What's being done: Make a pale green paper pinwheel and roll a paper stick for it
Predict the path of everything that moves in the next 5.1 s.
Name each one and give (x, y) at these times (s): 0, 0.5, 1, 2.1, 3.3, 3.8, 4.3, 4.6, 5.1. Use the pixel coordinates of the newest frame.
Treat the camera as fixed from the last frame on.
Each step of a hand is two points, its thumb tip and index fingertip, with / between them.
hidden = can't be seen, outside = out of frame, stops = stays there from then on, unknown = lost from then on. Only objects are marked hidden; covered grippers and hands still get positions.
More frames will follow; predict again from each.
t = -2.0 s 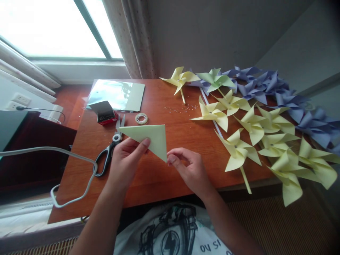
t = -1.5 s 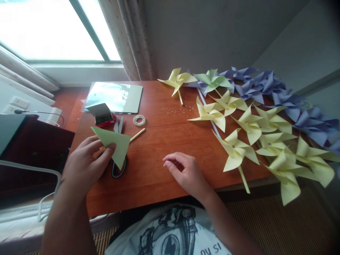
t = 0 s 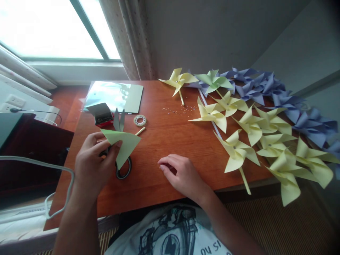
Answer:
pale green paper square: (124, 145) (155, 133) (157, 130) (155, 129) stops
black and white scissors: (120, 147) (154, 141) (160, 139) (183, 140) (182, 142) (184, 132) (179, 133) (179, 133) (182, 130)
left hand: (121, 144)/(121, 147) (153, 132)/(156, 140) (158, 132)/(162, 132) (156, 129)/(157, 130) (156, 129)/(157, 130) (156, 128)/(157, 130) (153, 127)/(154, 128) (151, 127)/(153, 126) (153, 129)/(155, 129)
right hand: (163, 166)/(158, 168) (173, 160)/(166, 150) (167, 163)/(168, 145) (182, 154)/(181, 156) (178, 160)/(182, 156) (180, 147)/(183, 149) (179, 149)/(180, 148) (183, 147)/(185, 144) (188, 141)/(189, 134)

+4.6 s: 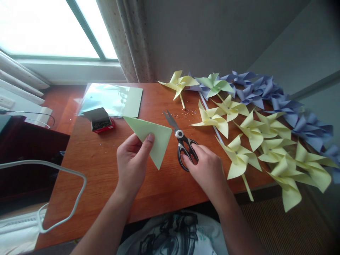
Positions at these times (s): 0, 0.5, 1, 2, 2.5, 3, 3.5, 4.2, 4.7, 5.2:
pale green paper square: (154, 138) (156, 139) (157, 139) (170, 140) (182, 145) (179, 146) (177, 149) (175, 155) (186, 158) (186, 154)
black and white scissors: (182, 140) (184, 136) (188, 133) stops
left hand: (154, 136)/(156, 134) (156, 138)/(158, 137) (157, 138)/(159, 135) (180, 153)/(182, 142) (178, 152)/(179, 134) (171, 152)/(173, 133) (178, 160)/(177, 136) (167, 142)/(174, 139) (164, 148)/(166, 126) (170, 146)/(168, 154)
right hand: (185, 154)/(187, 150) (190, 147)/(190, 139) (194, 144)/(196, 136) (171, 157)/(179, 133) (179, 158)/(180, 138) (184, 157)/(182, 140) (183, 161)/(184, 137) (181, 166)/(186, 140) (196, 152)/(194, 146) (201, 147)/(199, 144)

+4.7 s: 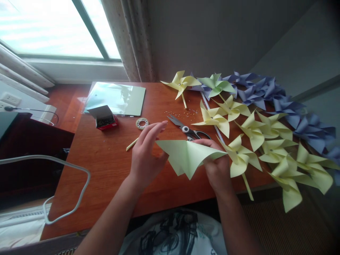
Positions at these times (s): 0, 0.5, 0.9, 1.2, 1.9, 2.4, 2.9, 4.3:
pale green paper square: (188, 155) (187, 152) (186, 154) (185, 151) (172, 137) (173, 135) (171, 133) (151, 124)
black and white scissors: (189, 132) (189, 132) (189, 132) (189, 132) (189, 132) (189, 132) (189, 132) (200, 144)
left hand: (166, 145)/(169, 123) (171, 143)/(169, 151) (173, 142)/(173, 147) (170, 141)/(173, 142) (158, 131)/(158, 129) (160, 133)/(162, 129) (166, 139)/(164, 147) (154, 133)/(154, 130)
right hand: (197, 150)/(195, 144) (202, 144)/(200, 143) (205, 144)/(200, 141) (206, 143)/(199, 140) (192, 153)/(191, 143) (195, 148)/(195, 141) (208, 137)/(204, 132) (198, 160)/(193, 164)

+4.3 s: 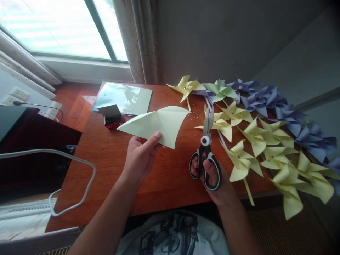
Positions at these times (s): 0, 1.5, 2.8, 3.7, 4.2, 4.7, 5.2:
black and white scissors: (205, 145) (187, 164) stops
left hand: (162, 133)/(161, 129) (167, 135)/(169, 146) (170, 135)/(171, 146) stops
right hand: (202, 161)/(197, 165) (189, 182)/(188, 178) (190, 183)/(187, 177) (189, 183)/(188, 178) (188, 184)/(189, 179) (187, 183)/(191, 180) (186, 184)/(192, 181)

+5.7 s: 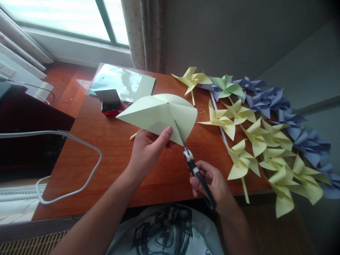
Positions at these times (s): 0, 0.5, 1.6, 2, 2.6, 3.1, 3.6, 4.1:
pale green paper square: (164, 115) (165, 116) (172, 124) (172, 123) (172, 122) (172, 122) (170, 122) (175, 124)
left hand: (174, 129)/(173, 141) (174, 129)/(172, 141) (183, 137)/(180, 144) (183, 136)/(181, 142) (182, 136)/(179, 143) (182, 137)/(180, 144) (181, 137)/(179, 140) (182, 136)/(179, 140)
right hand: (186, 183)/(194, 178) (187, 182)/(193, 178) (190, 174)/(189, 171) (190, 175)/(189, 171) (189, 175)/(190, 174) (188, 175)/(192, 174) (187, 177)/(192, 175) (192, 175)/(191, 174)

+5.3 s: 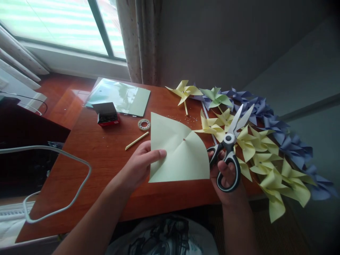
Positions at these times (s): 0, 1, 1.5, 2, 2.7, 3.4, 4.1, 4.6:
pale green paper square: (177, 149) (183, 131) (161, 118) (158, 118) (160, 120) stops
black and white scissors: (228, 143) (207, 152) (196, 157) (184, 172) (182, 169) stops
left hand: (169, 151)/(169, 152) (188, 159)/(188, 156) (166, 139)/(164, 146) (163, 139)/(162, 144) (167, 140)/(166, 146) stops

